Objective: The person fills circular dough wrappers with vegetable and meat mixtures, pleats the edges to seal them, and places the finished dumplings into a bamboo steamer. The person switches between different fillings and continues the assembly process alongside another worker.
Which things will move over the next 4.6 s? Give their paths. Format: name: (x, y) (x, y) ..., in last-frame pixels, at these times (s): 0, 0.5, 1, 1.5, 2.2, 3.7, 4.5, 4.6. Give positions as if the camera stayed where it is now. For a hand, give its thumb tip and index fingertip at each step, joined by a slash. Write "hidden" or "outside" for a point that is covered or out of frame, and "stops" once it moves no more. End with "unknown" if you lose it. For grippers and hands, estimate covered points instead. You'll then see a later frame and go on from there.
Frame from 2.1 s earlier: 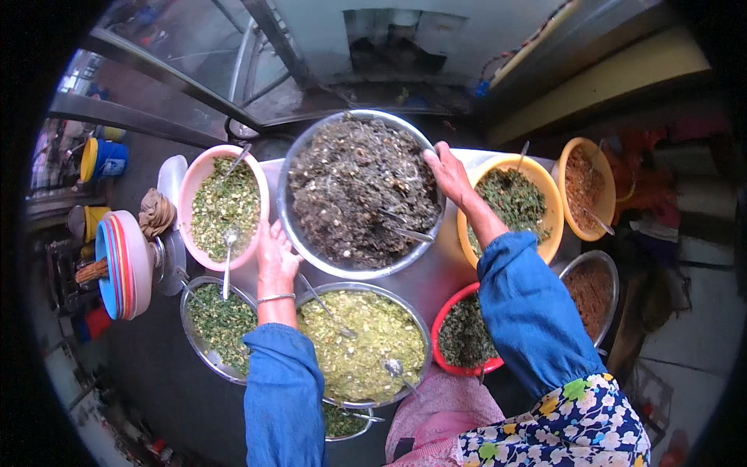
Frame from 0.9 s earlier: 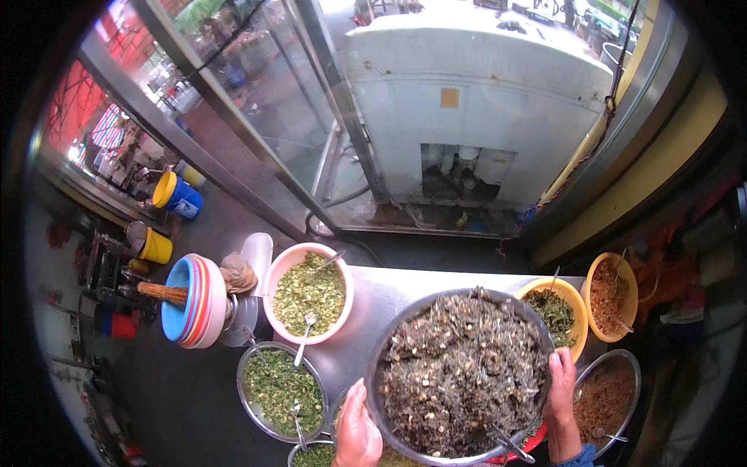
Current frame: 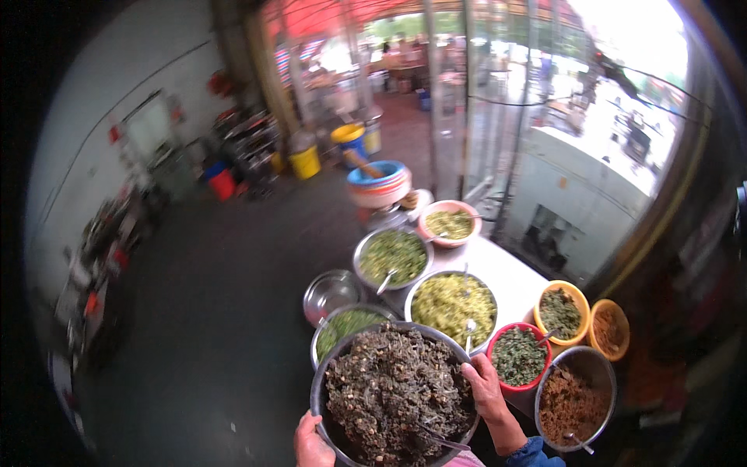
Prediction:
large steel bowl of dark filling: (394, 397) outside outside outside outside outside stops
left hand: (315, 415)/(326, 402) outside outside unknown
right hand: (464, 367)/(469, 370) (401, 460)/(411, 458) outside outside outside unknown

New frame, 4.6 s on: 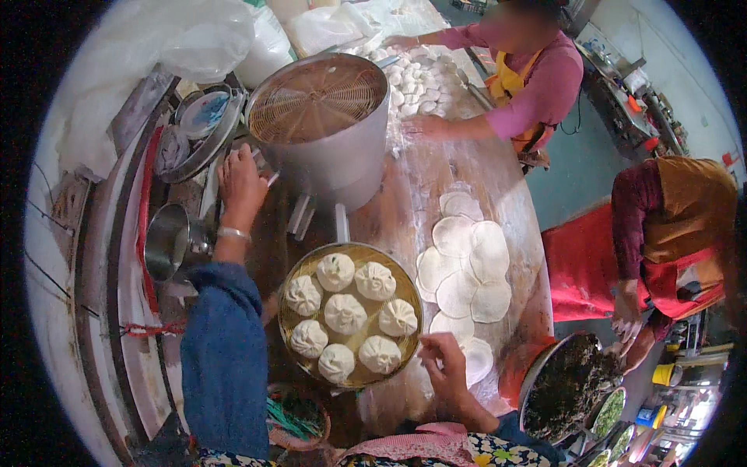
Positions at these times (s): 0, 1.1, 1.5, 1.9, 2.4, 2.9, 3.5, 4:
metal steamer tray with woven bamboo base: (317, 102) (343, 323) (353, 325) (354, 324) (349, 321) stops
left hand: (265, 171)/(248, 147) (339, 391)/(326, 389) (348, 385)/(334, 388) (356, 381)/(343, 390) (349, 380)/(340, 379) (304, 436)/(311, 432) (307, 437)/(302, 433) (307, 410)/(302, 399)
right hand: (426, 353)/(424, 339) (454, 421)/(453, 414) (456, 428)/(456, 420) (444, 422)/(445, 412) (405, 408)/(405, 397) (409, 430)/(405, 423) (323, 416)/(315, 409) (311, 389)/(312, 383)

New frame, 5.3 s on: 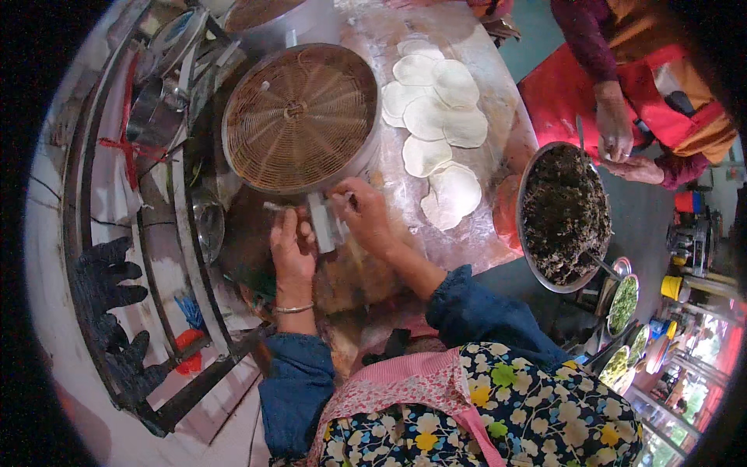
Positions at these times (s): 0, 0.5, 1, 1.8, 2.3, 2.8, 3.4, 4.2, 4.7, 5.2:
round dough wrapper: (456, 190) (456, 190) (456, 190) (456, 190) (456, 190) (456, 190) (452, 186) (447, 190) (468, 198) (519, 246)
left hand: (290, 211)/(294, 209) (303, 201)/(307, 198) (301, 200)/(307, 204) (313, 206)/(311, 207) (297, 214)/(291, 206) (306, 203)/(319, 209) (337, 265)/(334, 257) (399, 272)/(400, 268) (391, 239)/(405, 245) (476, 214)/(499, 217)
right hand: (336, 198)/(337, 192) (301, 202)/(306, 193) (306, 215)/(310, 206) (319, 220)/(312, 205) (331, 207)/(327, 198) (459, 195)/(469, 185) (458, 186)/(470, 181) (444, 187)/(450, 179) (450, 184)/(449, 184) (511, 224)/(517, 218)

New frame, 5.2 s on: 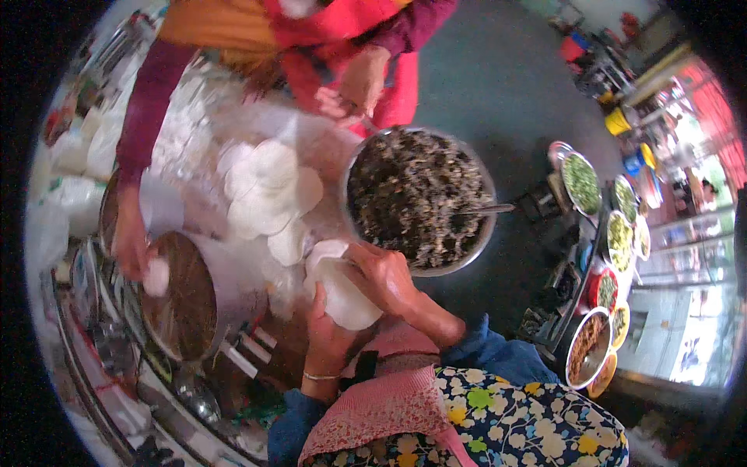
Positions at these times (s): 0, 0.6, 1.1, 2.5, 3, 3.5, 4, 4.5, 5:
metal spoon: (482, 210) (472, 206) (475, 209) (409, 244) (407, 244) (419, 245) (429, 249) (455, 270) hidden
round dough wrapper: (348, 294) (376, 277) (404, 253) (404, 246) (402, 245) (399, 251) (402, 250) (417, 239) (422, 236)
left hand: (317, 284)/(343, 265) (338, 262)/(356, 249) (359, 241)/(373, 229) (359, 224)/(381, 212) (360, 223)/(383, 213) (355, 227)/(379, 216) (353, 228)/(377, 214) (363, 214)/(388, 200) (353, 215)/(387, 204)
right hand: (348, 269)/(351, 259) (480, 218)/(480, 209) (515, 216)/(516, 217) (437, 284)/(427, 256) (434, 275)/(428, 256) (439, 276)/(433, 258) (444, 272)/(437, 253) (412, 257)/(411, 245) (422, 238)/(413, 216)

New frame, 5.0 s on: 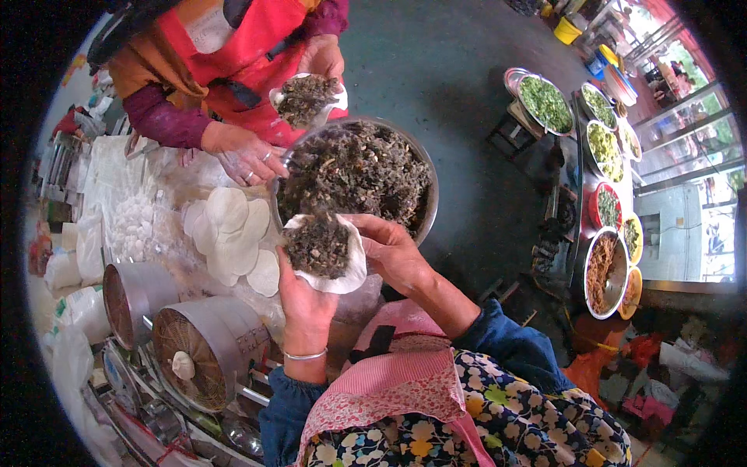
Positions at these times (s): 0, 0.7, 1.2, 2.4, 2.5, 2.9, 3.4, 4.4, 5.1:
round dough wrapper: (323, 252) (335, 257) (340, 268) (337, 271) (336, 271) (341, 272) (338, 267) (337, 266) (306, 303)
left hand: (280, 243)/(309, 218) (326, 248)/(326, 229) (343, 263)/(339, 240) (319, 254)/(332, 241) (320, 256)/(333, 243) (316, 252)/(335, 236) (323, 258)/(334, 242) (287, 269)/(313, 230) (255, 292)/(294, 265)
right hand: (352, 239)/(339, 219) (359, 235)/(351, 222) (356, 248)/(348, 238) (353, 266)/(341, 247) (350, 270)/(343, 252) (352, 262)/(337, 248) (350, 263)/(341, 242) (341, 270)/(346, 256) (314, 304)/(294, 298)

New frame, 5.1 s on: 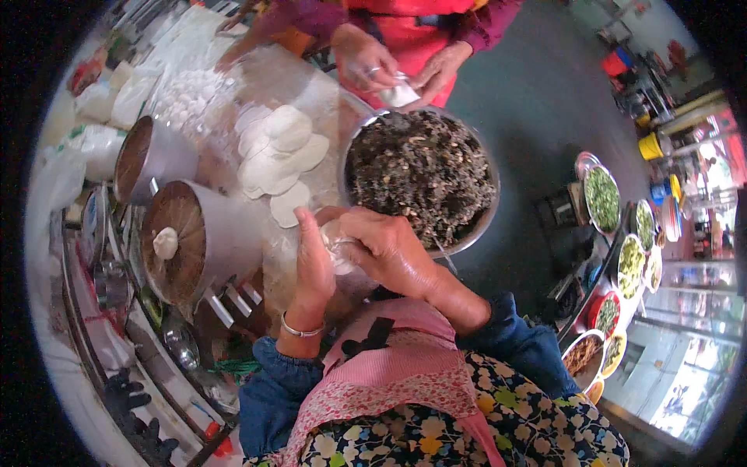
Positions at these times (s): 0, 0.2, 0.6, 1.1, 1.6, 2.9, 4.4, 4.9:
metal spoon: (447, 257) (447, 257) (447, 257) (447, 257) (447, 257) (447, 257) (454, 211) (398, 204)
round dough wrapper: (338, 246) (288, 253) (154, 235) (153, 219) stops
round dough wrapper: (318, 226) (318, 226) (318, 226) (329, 232) (338, 237) (316, 239) (348, 221) (371, 201)
left hand: (296, 210)/(343, 208) (247, 229)/(298, 222) (134, 302)/(152, 270) (149, 268)/(160, 249) (144, 249)/(161, 234) (298, 270)/(322, 269) (324, 201)/(342, 195) (353, 172)/(372, 167)
right hand: (350, 250)/(337, 234) (290, 260)/(286, 252) (154, 219)/(152, 214) (160, 201)/(152, 195) (349, 229)/(356, 214) (316, 239)/(318, 230) (456, 240)/(450, 219) (419, 236)/(411, 211)

